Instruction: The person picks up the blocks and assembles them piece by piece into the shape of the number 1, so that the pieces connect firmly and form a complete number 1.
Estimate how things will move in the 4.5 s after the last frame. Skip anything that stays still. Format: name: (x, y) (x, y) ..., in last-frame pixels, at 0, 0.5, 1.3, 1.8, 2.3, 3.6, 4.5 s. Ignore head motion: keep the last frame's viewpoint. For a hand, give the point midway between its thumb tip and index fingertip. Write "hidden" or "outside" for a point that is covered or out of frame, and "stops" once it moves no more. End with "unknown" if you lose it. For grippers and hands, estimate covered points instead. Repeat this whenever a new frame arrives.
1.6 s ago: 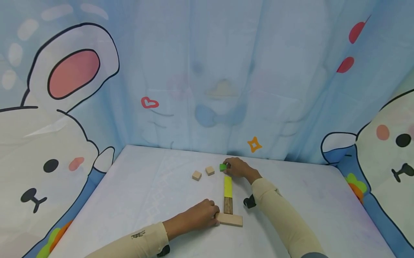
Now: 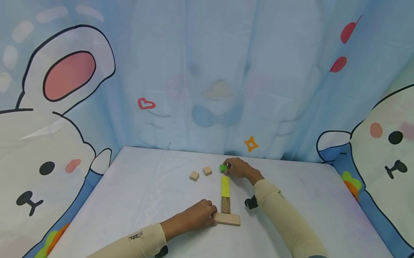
green cube block: (223, 168) (224, 168) (227, 171) (228, 171) stops
right hand: (235, 168) (236, 168) (239, 171) (240, 171) (241, 171) stops

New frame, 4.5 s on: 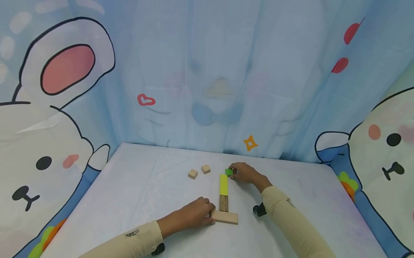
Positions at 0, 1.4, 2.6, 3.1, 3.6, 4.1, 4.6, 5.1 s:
left hand: (226, 213) (215, 167) stops

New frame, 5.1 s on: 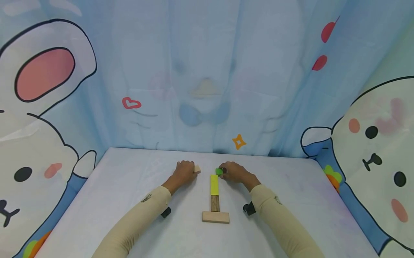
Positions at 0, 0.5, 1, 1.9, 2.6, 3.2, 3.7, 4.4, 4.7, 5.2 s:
small plain wooden cube: (197, 169) (198, 169) (199, 169) (205, 168) (208, 168) (211, 169) stops
left hand: (207, 170) (208, 170) (209, 169) (215, 168) (219, 168) (221, 169) stops

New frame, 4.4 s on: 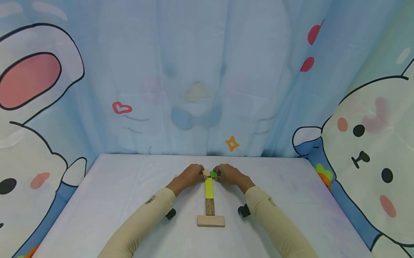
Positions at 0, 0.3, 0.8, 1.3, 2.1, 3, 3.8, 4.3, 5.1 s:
left hand: (217, 173) (217, 172) (217, 173) (217, 173) (216, 172) (206, 173) (195, 175) (192, 177) (190, 179)

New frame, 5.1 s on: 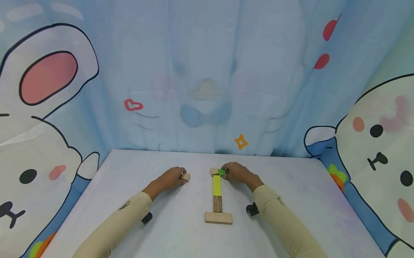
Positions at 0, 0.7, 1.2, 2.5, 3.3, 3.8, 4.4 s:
small plain wooden cube: (186, 176) (187, 177) (188, 176) (193, 175) (198, 174) stops
left hand: (198, 176) (200, 178) (200, 177) (205, 175) (209, 175) stops

